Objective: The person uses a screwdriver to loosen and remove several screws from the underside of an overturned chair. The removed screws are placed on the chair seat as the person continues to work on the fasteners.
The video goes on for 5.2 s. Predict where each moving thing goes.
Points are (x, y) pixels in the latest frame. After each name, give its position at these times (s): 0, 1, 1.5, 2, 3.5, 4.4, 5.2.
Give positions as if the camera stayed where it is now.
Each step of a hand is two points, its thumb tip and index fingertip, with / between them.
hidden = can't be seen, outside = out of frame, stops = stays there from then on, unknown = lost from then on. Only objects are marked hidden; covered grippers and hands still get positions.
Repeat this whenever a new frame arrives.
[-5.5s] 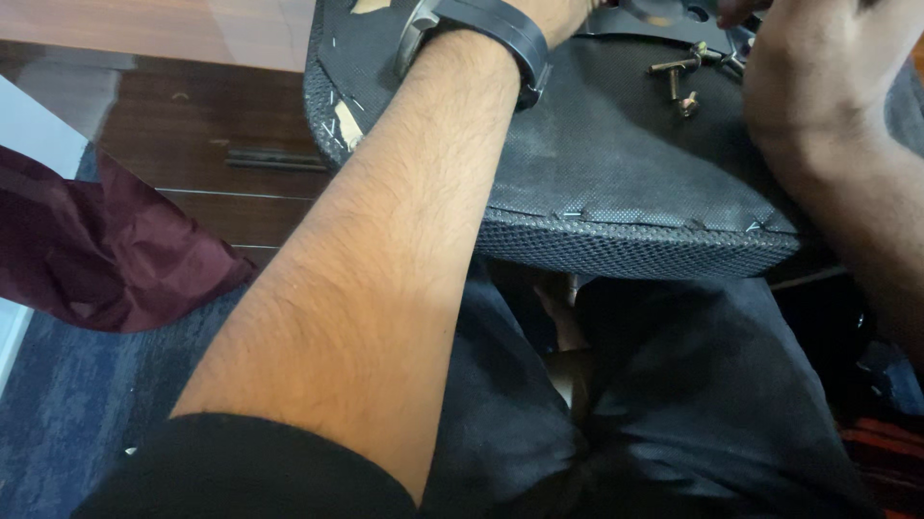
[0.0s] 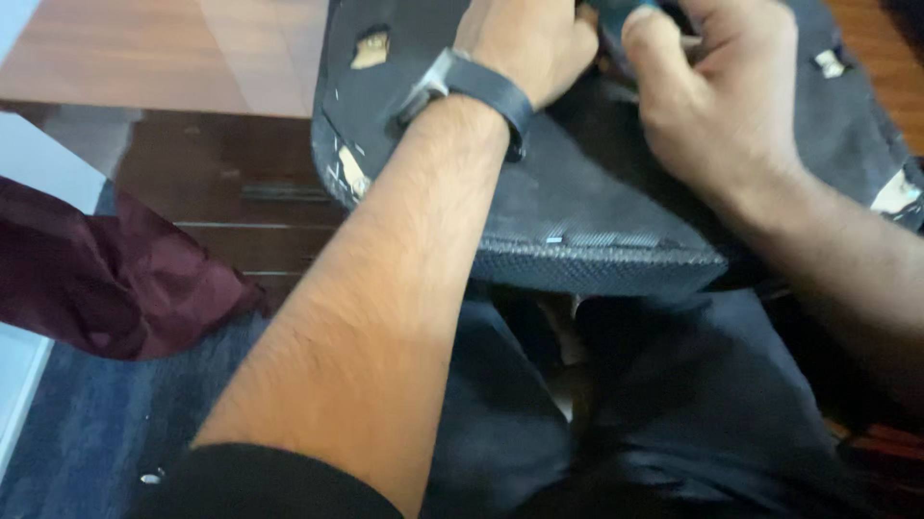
teal-handled screwdriver: (618, 17) outside outside (648, 32) outside (799, 29) outside
left hand: (589, 18)/outside outside outside outside outside outside (704, 40)/(703, 5)
right hand: (649, 26)/(631, 37) (643, 25)/outside (639, 15)/outside outside/(613, 16) outside (865, 3)/outside outside

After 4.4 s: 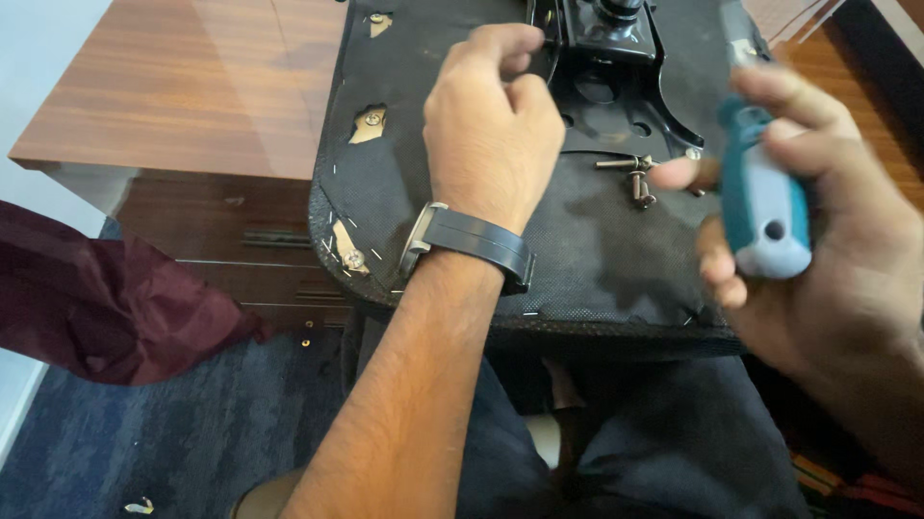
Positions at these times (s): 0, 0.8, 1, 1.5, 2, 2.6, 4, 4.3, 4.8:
teal-handled screwdriver: (754, 159) (881, 124) (861, 154) (846, 152) (764, 95) (691, 82) (746, 57) (722, 58) (683, 111)
left hand: (523, 76)/(534, 37) (669, 147)/(669, 112) (666, 138)/(704, 94) (690, 175)/(709, 164) (695, 169)/(691, 158) (683, 153)/(680, 133) (568, 99)/(538, 47) (569, 104)/(535, 35) (550, 78)/(545, 64)
right hand: (810, 150)/(772, 98) (862, 170)/(861, 105) (892, 178)/(890, 115) (874, 195)/(862, 128) (734, 160)/(760, 124) (736, 128)/(734, 98) (741, 68)/(745, 48) (695, 72)/(681, 78) (642, 138)/(649, 103)

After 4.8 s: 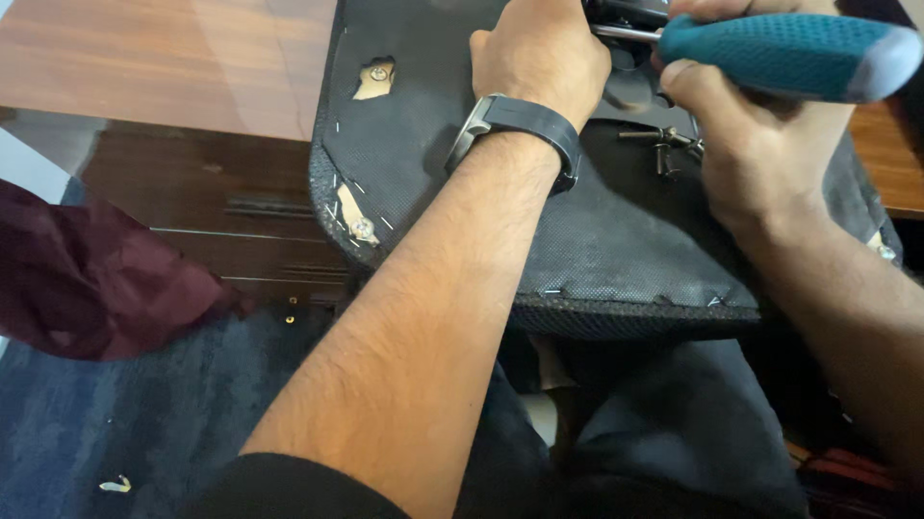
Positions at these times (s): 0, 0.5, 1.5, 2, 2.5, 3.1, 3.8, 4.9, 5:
teal-handled screwdriver: (729, 50) (706, 75) (750, 50) (748, 73) (747, 69) (725, 78) (754, 43) (658, 33) (652, 30)
left hand: (578, 38)/(573, 24) (587, 22)/(570, 22) (585, 30)/(569, 11) (582, 20)/(567, 21) (582, 30)/(570, 19) (579, 30)/(570, 23) (595, 8)/(568, 35) (700, 86)/(640, 25) (687, 86)/(630, 31)
right hand: (684, 82)/(696, 42) (669, 108)/(675, 75) outside/(767, 3) (822, 33)/(734, 70) (812, 23)/(747, 40) (788, 31)/(732, 34) (736, 70)/(716, 66) (847, 40)/(784, 43) (846, 40)/(784, 45)

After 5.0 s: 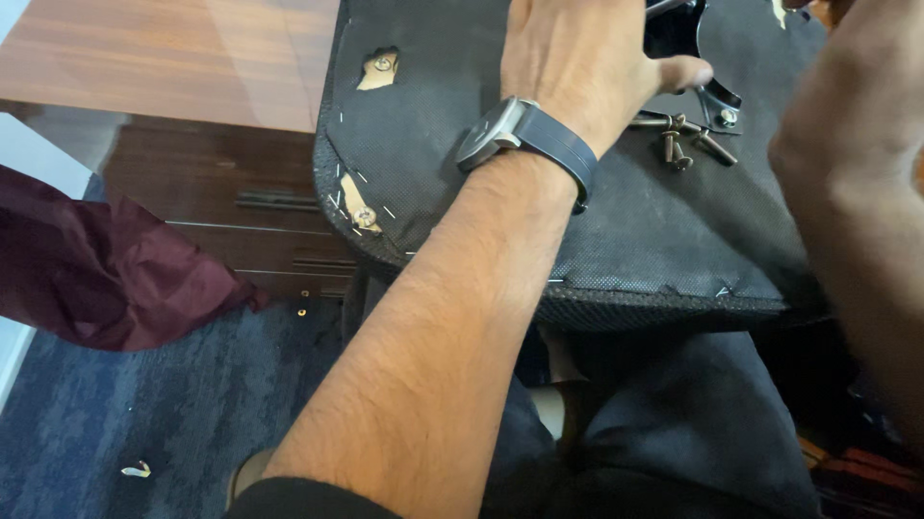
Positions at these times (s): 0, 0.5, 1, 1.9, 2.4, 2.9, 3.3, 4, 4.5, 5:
teal-handled screwdriver: (670, 6) (757, 9) (754, 20) (722, 18) (749, 41) (746, 48) (708, 31) hidden hidden hidden
left hand: (707, 65)/(647, 7) (678, 55)/(640, 20) (645, 61)/(628, 21) (620, 60)/(609, 57) (624, 67)/(612, 63) (640, 71)/(625, 46) (634, 58)/(621, 60) (625, 58)/(612, 55) (607, 59)/(595, 76) unknown
right hand: (883, 11)/(813, 18) (886, 17)/(798, 27) (806, 35)/(783, 26) (711, 83)/(739, 54) (678, 54)/(685, 63) (671, 50)/(679, 56) (649, 69)/(660, 67) (649, 74)/(647, 73) (633, 84)/(631, 99) (659, 94)/(655, 99)

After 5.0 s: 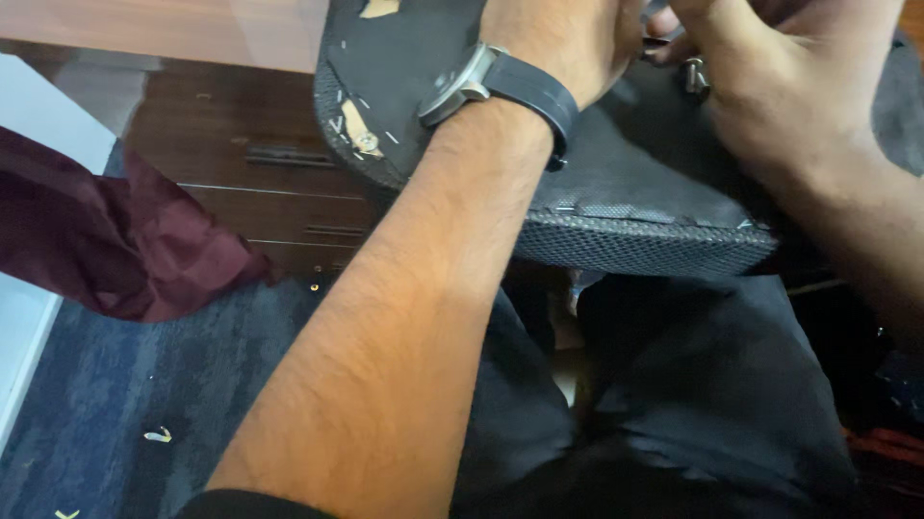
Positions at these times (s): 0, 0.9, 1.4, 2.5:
right hand: (696, 14)/(691, 22) outside outside outside

